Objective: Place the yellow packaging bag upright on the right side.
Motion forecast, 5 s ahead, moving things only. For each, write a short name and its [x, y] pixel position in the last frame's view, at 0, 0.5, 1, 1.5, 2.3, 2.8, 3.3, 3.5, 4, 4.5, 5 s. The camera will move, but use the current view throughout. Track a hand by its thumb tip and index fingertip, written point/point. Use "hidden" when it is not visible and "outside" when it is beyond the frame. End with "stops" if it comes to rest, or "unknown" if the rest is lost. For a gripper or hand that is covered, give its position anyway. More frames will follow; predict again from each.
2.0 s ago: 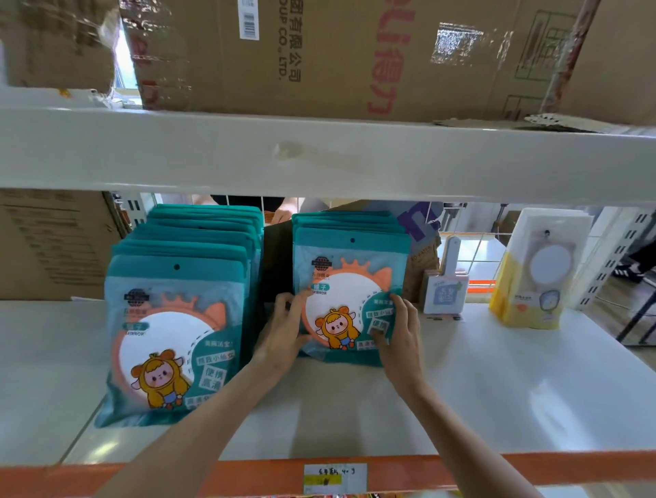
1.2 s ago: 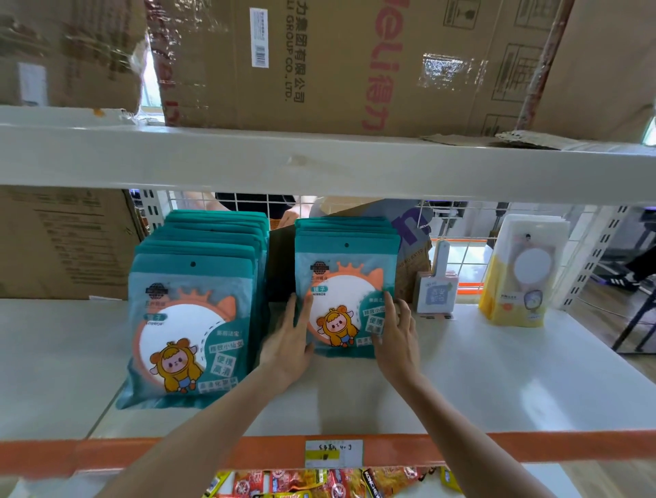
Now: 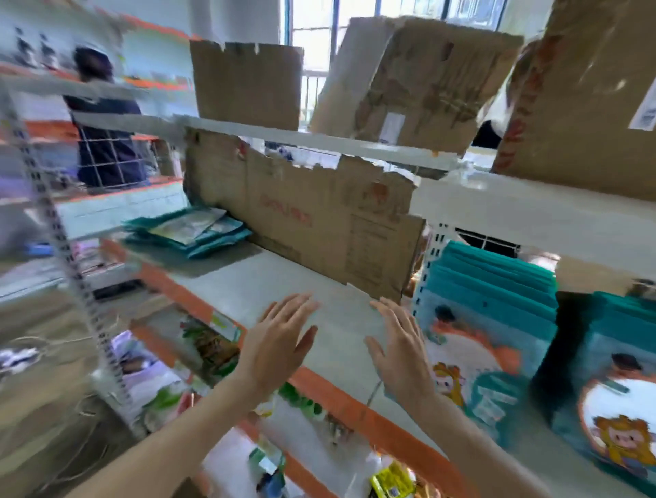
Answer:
yellow and white mirror bag: [190, 224] [190, 224] [190, 224] [190, 224] [189, 224] [193, 229] [192, 267] [204, 289] [266, 315] outside outside
left hand: [314, 325]/[317, 305] [149, 288]/[153, 262] [140, 260]/[145, 245] [169, 227]/[174, 223] [177, 224]/[186, 220] [177, 224]/[181, 207] [180, 264]/[185, 246] [191, 288]/[194, 265] [254, 309]/[256, 287] [479, 482]/[501, 458] outside
right hand: [366, 334]/[371, 300] [206, 283]/[211, 256] [196, 244]/[200, 232] [200, 216]/[205, 210] [196, 220]/[195, 212] [207, 220]/[205, 212] [206, 265]/[208, 254] [219, 291]/[222, 278] [284, 327]/[285, 308] outside unknown

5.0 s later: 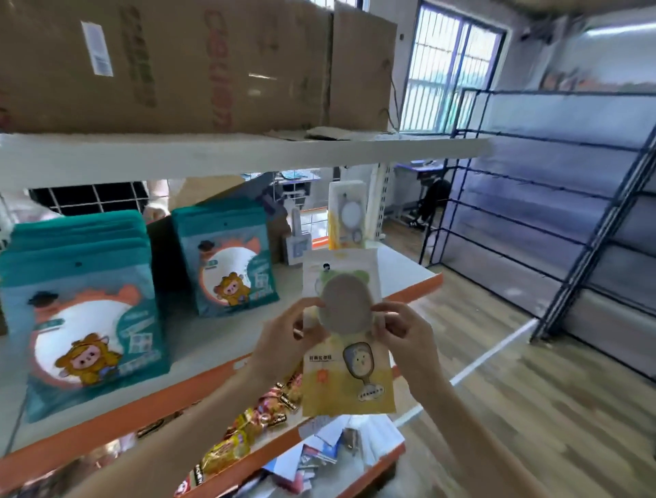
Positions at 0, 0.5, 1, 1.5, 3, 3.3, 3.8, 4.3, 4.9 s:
yellow and white mirror bag: [345, 331] [383, 284] [369, 237] [365, 234] [360, 218] [359, 219] [360, 218] [362, 218] [366, 216]
left hand: [327, 330]/[326, 307] [370, 286]/[370, 265] [361, 242]/[354, 230] [353, 242]/[353, 228] [345, 243]/[348, 214] [345, 245]/[348, 214] [346, 242]/[349, 214] [347, 243]/[351, 213] [342, 254]/[340, 238]
right hand: [373, 320]/[369, 310] [403, 281]/[401, 271] [382, 242]/[379, 229] [375, 241]/[373, 229] [369, 223]/[365, 214] [367, 224]/[363, 215] [367, 226]/[364, 215] [367, 227]/[366, 215] [358, 250]/[357, 232]

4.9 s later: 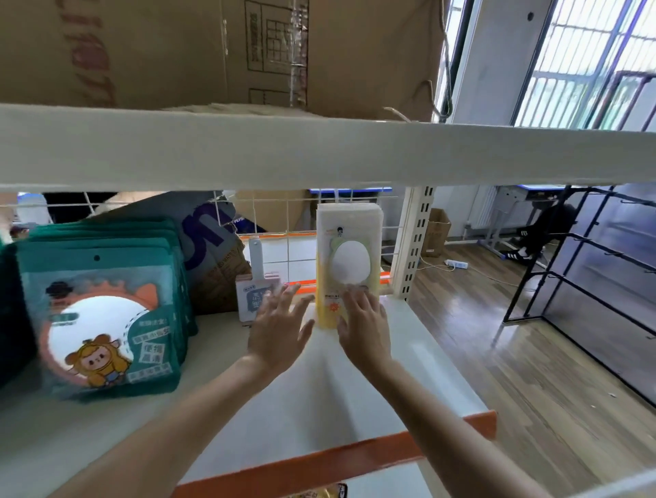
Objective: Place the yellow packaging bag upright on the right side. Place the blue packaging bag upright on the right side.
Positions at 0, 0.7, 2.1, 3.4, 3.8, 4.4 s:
left hand: [307, 326]/[306, 299] [175, 453]/[164, 413] unknown
right hand: [338, 323]/[340, 293] [227, 424]/[217, 386] unknown

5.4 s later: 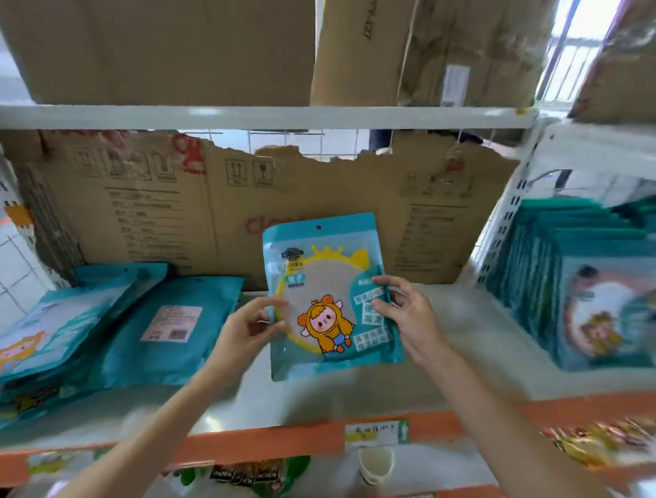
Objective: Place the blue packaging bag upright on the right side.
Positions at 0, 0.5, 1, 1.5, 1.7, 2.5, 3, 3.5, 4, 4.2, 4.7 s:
teal bag with yellow mirror: [330, 298] [529, 321] outside outside outside [644, 288] [623, 282] [620, 280] [614, 279] stops
left hand: [288, 325]/[293, 309] [497, 347]/[529, 339] outside outside outside outside [651, 316]/[638, 284] outside/[653, 286] [639, 321]/outside [643, 319]/outside [648, 323]/outside
right hand: [371, 303]/[373, 282] [596, 347]/[599, 321] outside outside outside outside outside outside outside stops

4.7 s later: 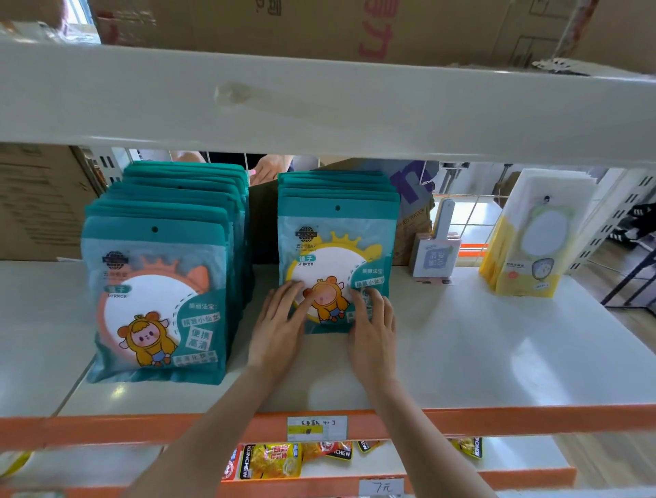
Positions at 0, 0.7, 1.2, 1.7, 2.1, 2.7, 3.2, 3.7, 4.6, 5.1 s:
left hand: [300, 324]/[311, 293] [298, 329]/[309, 300] [161, 378]/[172, 351] outside outside outside outside outside outside outside
right hand: [349, 333]/[355, 292] [347, 331]/[355, 291] [232, 358]/[224, 317] outside outside outside outside outside outside outside

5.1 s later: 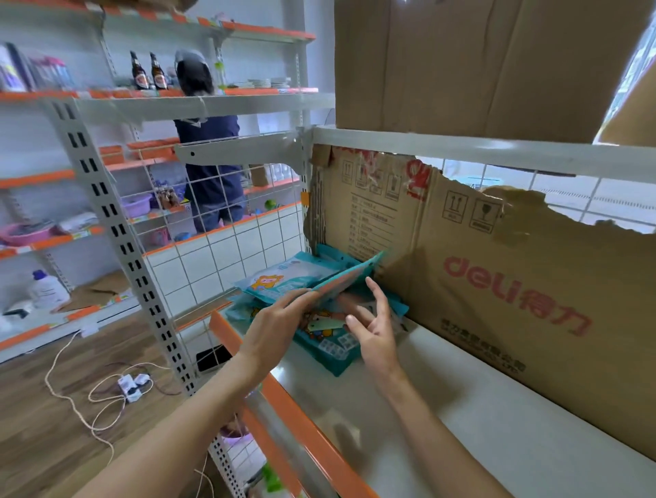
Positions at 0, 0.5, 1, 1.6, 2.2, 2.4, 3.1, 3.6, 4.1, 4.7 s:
teal bag with orange mirror: [338, 282] [303, 294] [282, 303] [333, 330] [430, 420] [494, 481] outside hidden hidden hidden
left hand: [303, 315]/[319, 289] [251, 302]/[256, 278] [233, 321]/[228, 297] [287, 367]/[287, 327] [365, 455]/[375, 413] outside/[426, 468] outside unknown
right hand: [350, 321]/[363, 283] [316, 328]/[327, 297] [305, 344]/[313, 317] [380, 355]/[381, 328] outside/[501, 452] outside unknown

